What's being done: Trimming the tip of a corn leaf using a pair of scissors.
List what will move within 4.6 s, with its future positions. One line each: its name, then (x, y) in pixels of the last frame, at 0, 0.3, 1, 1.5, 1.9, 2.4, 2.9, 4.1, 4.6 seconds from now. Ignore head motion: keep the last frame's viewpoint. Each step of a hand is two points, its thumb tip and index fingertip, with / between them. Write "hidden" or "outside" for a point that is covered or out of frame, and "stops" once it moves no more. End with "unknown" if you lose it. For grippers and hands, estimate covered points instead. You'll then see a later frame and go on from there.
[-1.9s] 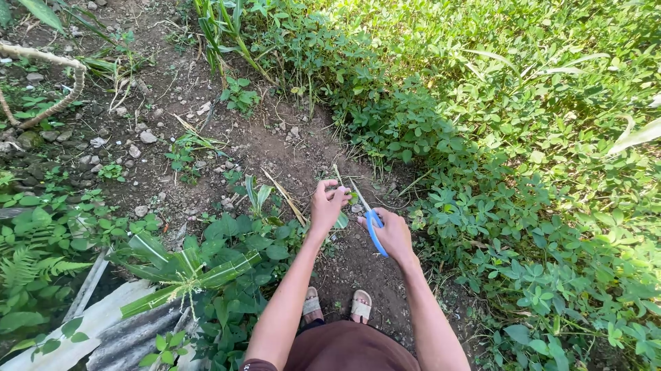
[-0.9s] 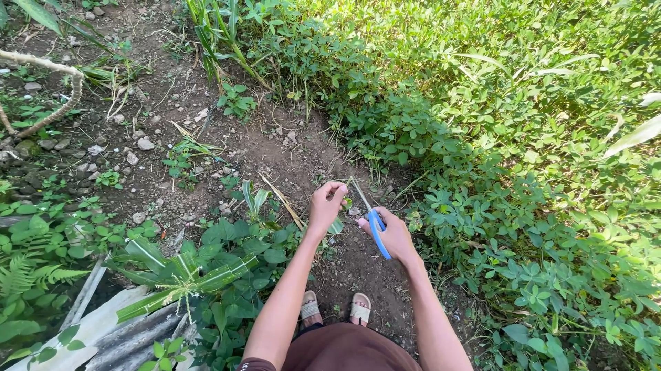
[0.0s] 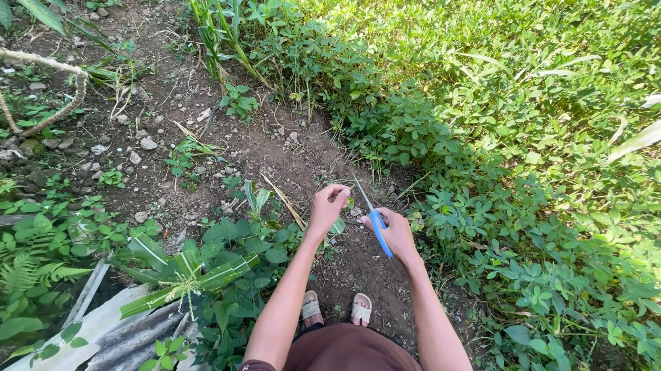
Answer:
small green leaf piece: (349, 202) (350, 201) (350, 200) (352, 198) (352, 198) (354, 201) (355, 201) (352, 204) (335, 180)
left hand: (347, 191)/(349, 191) (346, 190)/(347, 191) (348, 191)/(349, 192) (345, 192)/(350, 183) (346, 191)/(350, 187) (349, 192)/(345, 194) (349, 193)/(345, 194) (347, 194)/(339, 192) (330, 185)/(328, 177)

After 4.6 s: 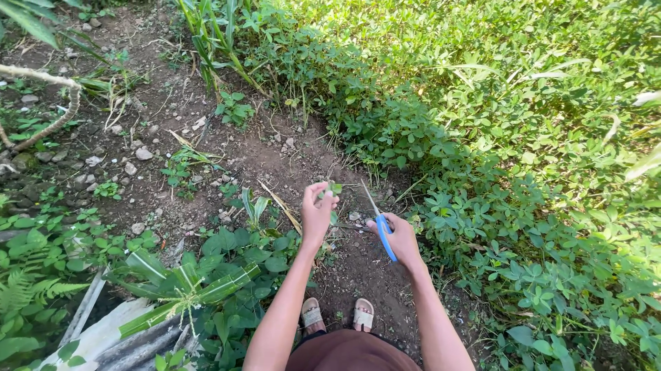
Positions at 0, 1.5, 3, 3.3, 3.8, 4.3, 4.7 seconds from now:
blue-handled scissors: (379, 221) (541, 285) outside outside outside outside outside
left hand: (328, 193)/(326, 186) (483, 205)/(491, 207) (650, 321)/(655, 330) outside outside outside outside
right hand: (369, 224)/(376, 223) (529, 280)/(534, 273) outside outside outside outside outside

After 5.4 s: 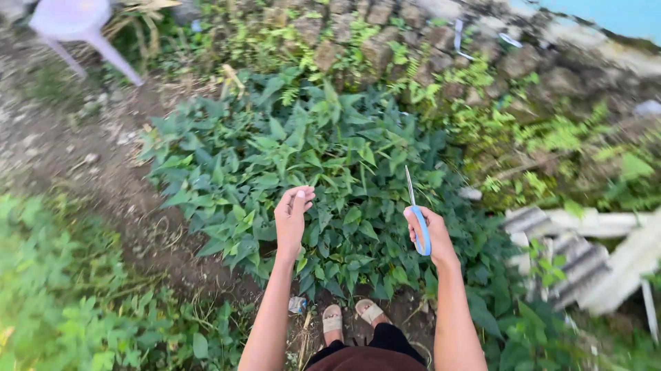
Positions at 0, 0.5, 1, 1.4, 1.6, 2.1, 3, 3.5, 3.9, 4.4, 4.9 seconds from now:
blue-handled scissors: (416, 210) (499, 277) outside outside outside outside outside outside outside outside outside
left hand: (300, 192)/(309, 187) (386, 206)/(394, 207) (514, 266)/(520, 269) (597, 341)/(603, 344) outside outside outside outside outside outside outside
right hand: (406, 211)/(405, 217) (488, 276)/(485, 272) outside outside outside outside outside outside outside outside outside

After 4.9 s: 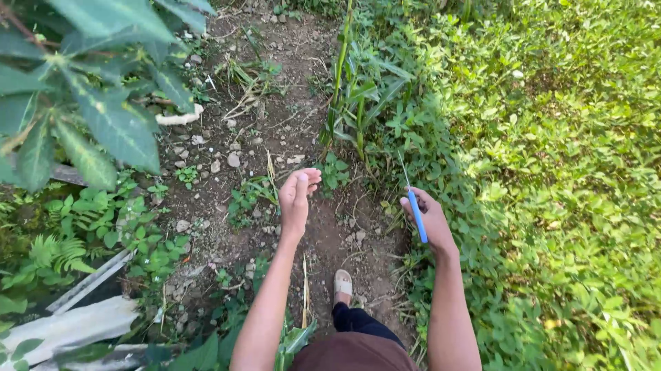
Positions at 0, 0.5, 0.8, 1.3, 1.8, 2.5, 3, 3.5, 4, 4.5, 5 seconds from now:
blue-handled scissors: (412, 197) (409, 151) (409, 142) (389, 99) (379, 76) (376, 60) (365, 55) (363, 55) (363, 54) (363, 54) (378, 57)
left hand: (303, 174)/(315, 171) (318, 128)/(328, 128) (331, 110)/(340, 112) (330, 58)/(339, 64) (334, 40)/(341, 44) (345, 28)/(347, 24) (345, 27)/(350, 26) (348, 28)/(353, 30) stops
right hand: (401, 201)/(403, 191) (400, 154)/(400, 147) (400, 144)/(402, 139) (378, 100)/(385, 97) (371, 75)/(378, 74) (369, 59)/(374, 59) (357, 54)/(366, 54) (354, 53)/(367, 54) (355, 52)/(364, 54) (356, 52)/(360, 58) (370, 53)/(376, 57)

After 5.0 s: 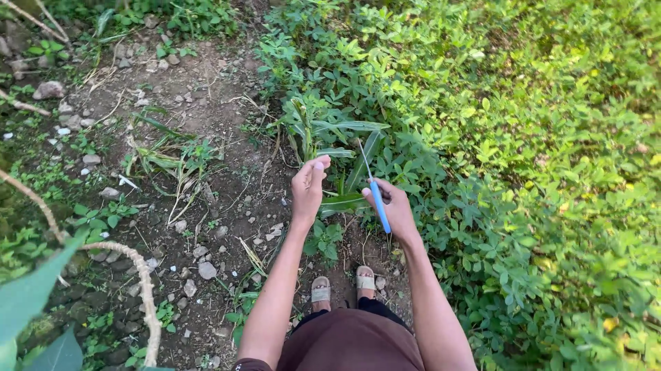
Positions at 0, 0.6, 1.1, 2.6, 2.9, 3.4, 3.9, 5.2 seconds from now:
blue-handled scissors: (374, 188) (464, 248) (591, 367) outside outside outside outside hidden
left hand: (319, 164)/(327, 157) (392, 186)/(402, 184) (541, 266)/(550, 265) outside outside outside outside unknown
right hand: (364, 192)/(367, 183) (451, 248)/(459, 240) (584, 365)/(586, 355) outside outside outside outside unknown

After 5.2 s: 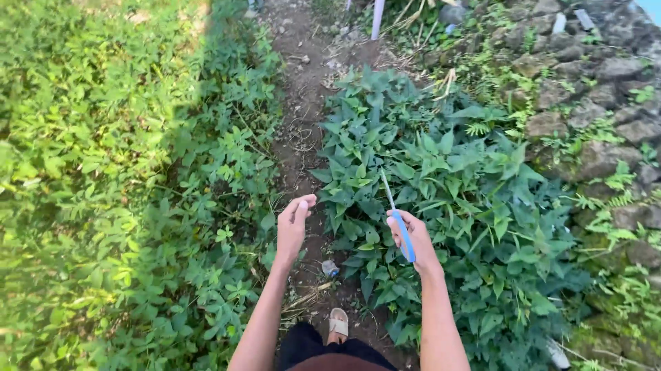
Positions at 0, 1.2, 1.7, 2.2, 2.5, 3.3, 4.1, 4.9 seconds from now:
blue-handled scissors: (397, 215) (322, 80) (314, 11) outside outside outside outside outside
left hand: (304, 203)/(313, 198) (239, 70)/(249, 72) (241, 4)/(249, 6) outside outside outside outside outside
right hand: (389, 221)/(386, 215) (315, 79)/(315, 83) (308, 11)/(309, 15) outside outside outside outside outside

